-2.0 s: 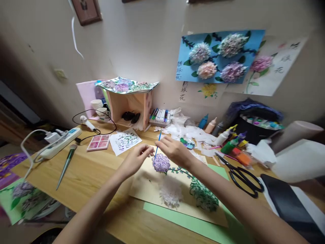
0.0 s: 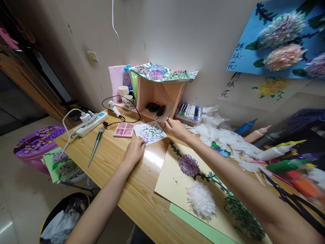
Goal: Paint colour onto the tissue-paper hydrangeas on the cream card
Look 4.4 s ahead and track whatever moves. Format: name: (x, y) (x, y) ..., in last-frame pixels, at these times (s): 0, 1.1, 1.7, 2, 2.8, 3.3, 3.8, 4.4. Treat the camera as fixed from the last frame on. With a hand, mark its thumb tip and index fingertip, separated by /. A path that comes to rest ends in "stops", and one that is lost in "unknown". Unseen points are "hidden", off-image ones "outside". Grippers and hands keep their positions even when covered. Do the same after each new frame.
thin blue paintbrush: (167, 123) (266, 163) (272, 165) (283, 182) (283, 183) (275, 183) (275, 182) (270, 168)
left hand: (144, 144)/(147, 146) (171, 138)/(173, 139) (181, 147)/(186, 150) (184, 151)/(189, 155) (181, 154)/(188, 158) (177, 152)/(183, 156) (173, 152)/(179, 155) (181, 163)/(183, 170)
right hand: (164, 122)/(163, 126) (268, 161)/(250, 160) (276, 163)/(263, 162) (290, 183)/(283, 181) (288, 186)/(280, 181) (282, 186)/(272, 183) (279, 185)/(268, 181) (278, 170)/(263, 167)

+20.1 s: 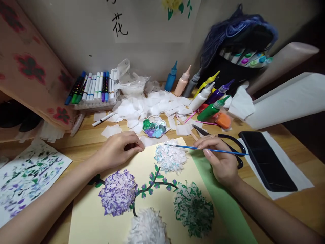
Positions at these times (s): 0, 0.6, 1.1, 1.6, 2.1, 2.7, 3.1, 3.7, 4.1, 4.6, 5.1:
thin blue paintbrush: (206, 149) (212, 149) (194, 129) (199, 126) (196, 125) (193, 121) (191, 120) (193, 119) (194, 121) (194, 121) (193, 116)
right hand: (203, 148)/(200, 150) (206, 147)/(202, 149) (189, 127)/(182, 131) (193, 124)/(186, 127) (192, 123)/(188, 126) (184, 119)/(185, 131) (182, 122)/(182, 131) (184, 121)/(183, 130) (184, 121)/(184, 133) (183, 121)/(183, 132) (184, 115)/(180, 123)

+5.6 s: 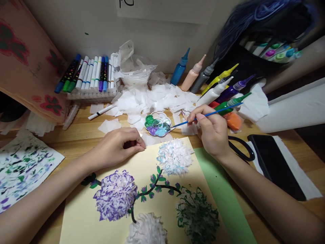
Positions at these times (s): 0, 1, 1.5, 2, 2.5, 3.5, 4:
thin blue paintbrush: (206, 115) (224, 153) (231, 158) (235, 164) (212, 139) (223, 153) (225, 156)
right hand: (198, 112)/(190, 122) (221, 151)/(212, 154) (225, 156)/(213, 158) (226, 160)/(211, 161) (204, 136)/(192, 136) (216, 152)/(208, 154) (217, 153)/(209, 155)

